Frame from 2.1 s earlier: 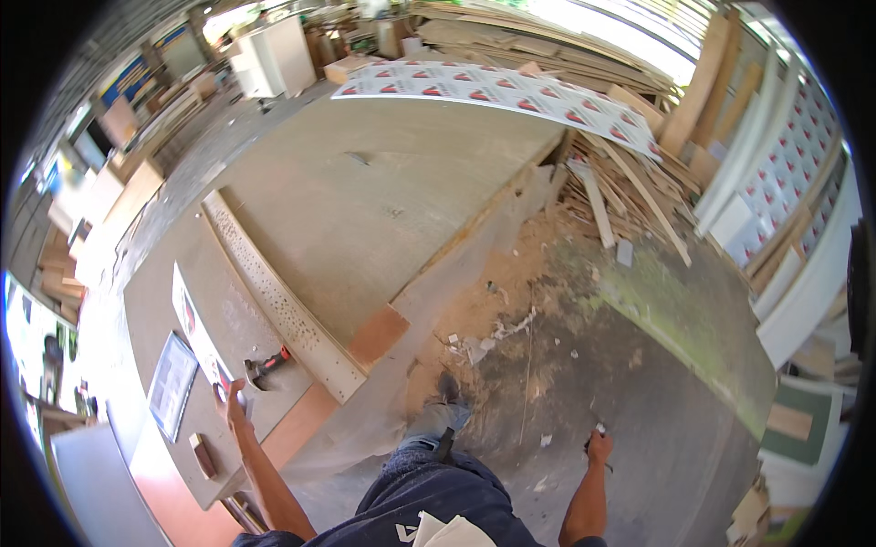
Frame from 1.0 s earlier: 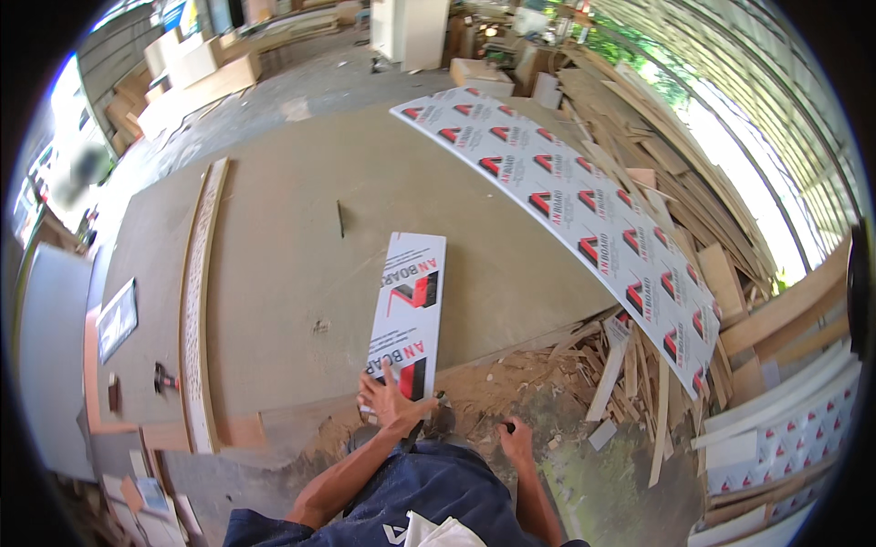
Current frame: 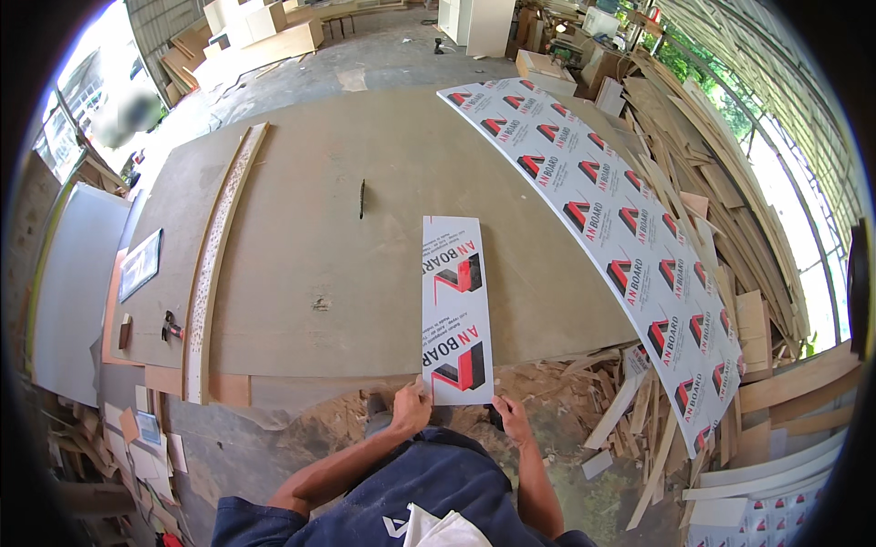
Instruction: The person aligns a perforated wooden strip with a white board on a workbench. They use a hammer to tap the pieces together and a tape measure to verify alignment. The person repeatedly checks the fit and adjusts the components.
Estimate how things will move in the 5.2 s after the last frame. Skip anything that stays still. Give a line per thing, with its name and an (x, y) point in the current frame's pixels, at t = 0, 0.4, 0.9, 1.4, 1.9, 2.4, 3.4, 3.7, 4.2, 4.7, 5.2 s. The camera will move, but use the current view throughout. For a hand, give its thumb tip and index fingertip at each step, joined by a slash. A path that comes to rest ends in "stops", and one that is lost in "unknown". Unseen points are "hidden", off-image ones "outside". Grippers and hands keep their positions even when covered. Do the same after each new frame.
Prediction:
black and yellow tape measure: (497, 416) (503, 411) (504, 404) (511, 403) (527, 406) (478, 403) (424, 345) (409, 327) stops
left hand: (430, 396)/(425, 381) (438, 337)/(437, 325) (447, 383)/(439, 365) (452, 397)/(456, 399) (442, 393)/(448, 390) (462, 400)/(465, 395) (218, 367)/(196, 360) (226, 370)/(194, 352) (226, 361)/(197, 346) (231, 354)/(221, 345) (208, 331)/(215, 346)
right hand: (494, 399)/(490, 406) (500, 392)/(497, 399) (500, 386)/(498, 396) (509, 380)/(506, 392) (519, 394)/(525, 392) (466, 406)/(474, 384) (405, 319)/(417, 302) (348, 337)/(356, 330) (264, 388)/(272, 397) (231, 383)/(250, 384) (201, 408)/(226, 410)

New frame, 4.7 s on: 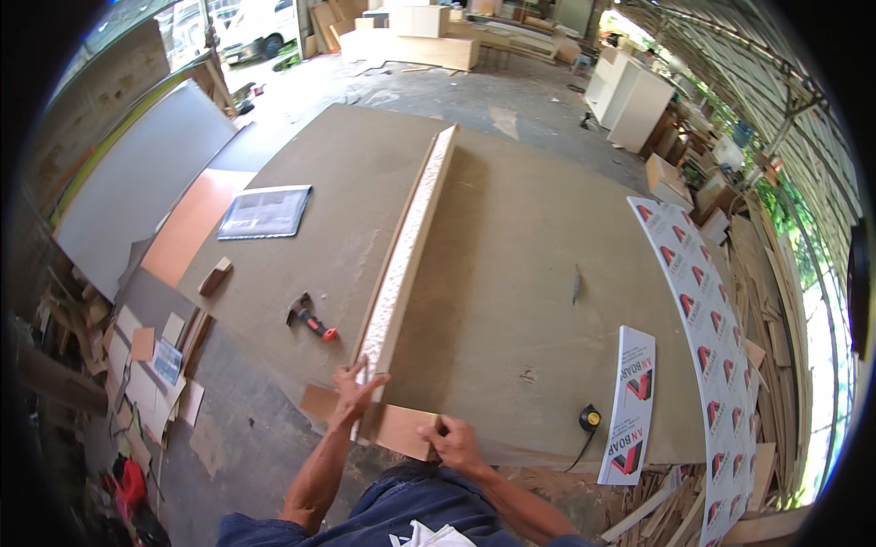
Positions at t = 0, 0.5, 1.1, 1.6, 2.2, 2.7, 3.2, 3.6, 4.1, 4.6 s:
perforated wooden strip with crosspiece: (401, 260) (455, 284) (480, 288) (468, 286) (458, 290) (455, 292) (453, 292) (451, 293) (453, 296) (439, 287)
claw hammer with red and black handle: (309, 319) (309, 319) (328, 313) (477, 373) (468, 406) (463, 371) (478, 376) (482, 367) (451, 379) (452, 375)
left hand: (387, 380)/(365, 360) (355, 338)/(353, 356) (325, 314)/(331, 315) (458, 380)/(448, 341) (420, 410)/(421, 387) (422, 409)/(425, 384) (419, 412)/(423, 384) (416, 409)/(419, 384) (414, 410)/(419, 386) (390, 415)/(399, 387)
right hand: (416, 428)/(429, 432) (414, 467)/(444, 473) (449, 422)/(443, 429) (476, 389)/(462, 390) (471, 403)/(461, 414) (467, 373)/(467, 387) (477, 376)/(471, 390) (479, 368)/(470, 382) (455, 373)/(447, 385) (453, 372)/(449, 385)

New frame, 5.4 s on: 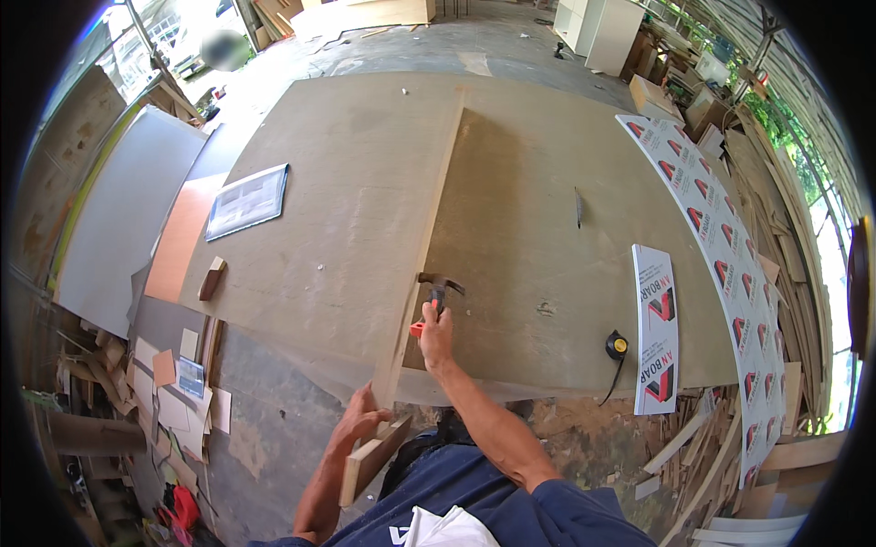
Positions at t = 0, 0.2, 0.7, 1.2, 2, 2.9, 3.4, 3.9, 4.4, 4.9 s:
perforated wooden strip with crosspiece: (424, 246) (430, 241) (426, 271) (424, 268) (431, 230) (528, 253) (546, 240) stops
claw hammer with red and black handle: (435, 299) (457, 310) (517, 263) (467, 253) (428, 433) (662, 376) (662, 384) (652, 424) (653, 370) (677, 349)
black and yellow tape measure: (616, 346) (616, 346) (616, 346) (616, 346) (616, 346) (616, 346) (616, 346) (615, 346) (485, 296) (525, 344)
left hand: (388, 415)/(388, 384) (387, 420)/(389, 389) (364, 495)/(364, 460) (370, 495)/(363, 462) (383, 402)/(381, 357) (541, 380)/(525, 347) (567, 373)/(562, 336) (619, 361)/(619, 335) (486, 277)/(480, 258) (546, 358)/(529, 337)
right hand: (436, 299)/(431, 312) (445, 302)/(439, 314) (512, 257)/(500, 267) (468, 246)/(461, 258) (434, 434)/(431, 435) (662, 385)/(652, 388) (661, 398)/(651, 397) (650, 441)/(639, 439) (651, 383)/(639, 384) (682, 350)/(673, 348)

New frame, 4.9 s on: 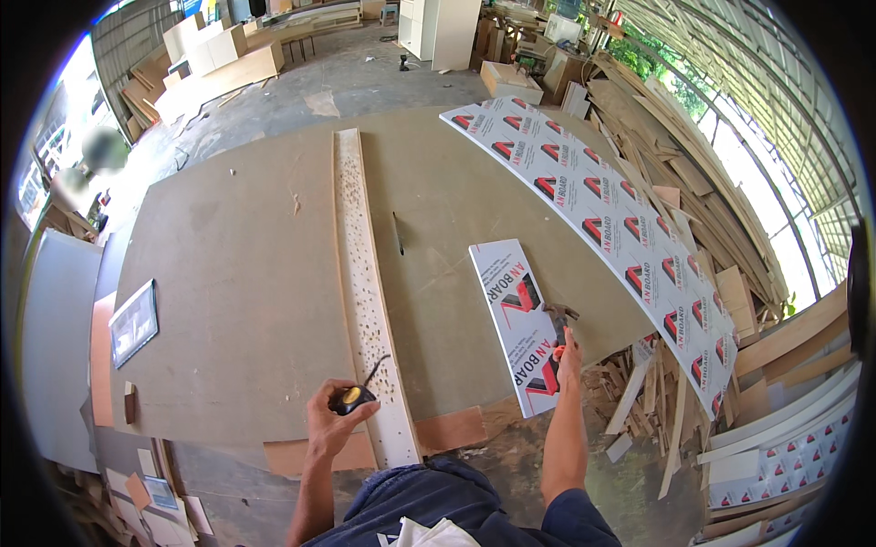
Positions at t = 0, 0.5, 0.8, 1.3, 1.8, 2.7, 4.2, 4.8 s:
small white printed board: (517, 325) (517, 325) (517, 325) (517, 325) (517, 325) (528, 316) (551, 287) (551, 287)
claw hammer with red and black handle: (561, 330) (583, 314) stops
black and yellow tape measure: (350, 398) (392, 412) (414, 412) (457, 406) (572, 373) (617, 377) (477, 246) (485, 238)
left hand: (375, 405)/(356, 389) (414, 429)/(391, 402) (432, 427)/(414, 400) (457, 409)/(443, 394) (493, 345)/(483, 338) (530, 353)/(504, 332) (405, 377)/(362, 367) (406, 381)/(362, 369)
right hand: (569, 328)/(560, 328) (544, 356)/(565, 344) (406, 431)/(416, 386) (444, 414)/(450, 390) (554, 373)/(556, 358) (611, 371)/(614, 367) (473, 249)/(469, 243) (484, 241)/(482, 237)

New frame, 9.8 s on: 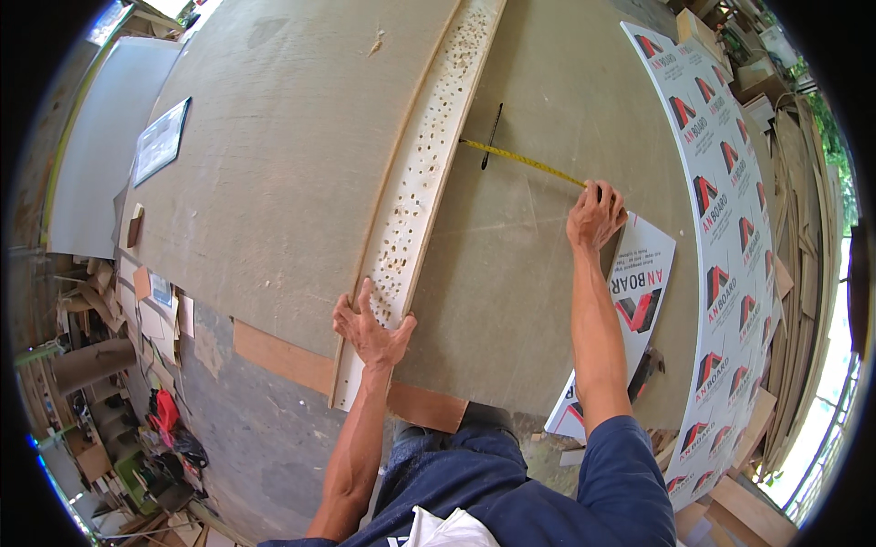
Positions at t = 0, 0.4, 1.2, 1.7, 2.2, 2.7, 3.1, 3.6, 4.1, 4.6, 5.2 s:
perforated wooden strip with crosspiece: (413, 178) (422, 185) (427, 183) (420, 194) (418, 197) (422, 204) (424, 197) (427, 188) stops
claw hammer with red and black handle: (645, 371) (645, 371) (645, 371) (649, 352) (547, 326) (404, 307) (405, 287) (405, 274) (477, 128) (470, 66) (482, 122)
black and yellow tape measure: (594, 191) (561, 212) (303, 312) stops
left hand: (408, 321)/(368, 282) (415, 316)/(371, 279) (420, 307)/(371, 271) (406, 298)/(359, 265) (388, 297)/(358, 268) (393, 301)/(362, 268) unknown
right hand: (585, 195)/(587, 185) (560, 200)/(575, 188) (495, 315)/(514, 297) (638, 363)/(653, 364) (520, 344)/(541, 334) (399, 320)/(412, 309) (402, 309)/(420, 300) (400, 293)/(426, 295) (465, 133)/(479, 150) (462, 67)/(481, 80) (463, 143)/(474, 155)

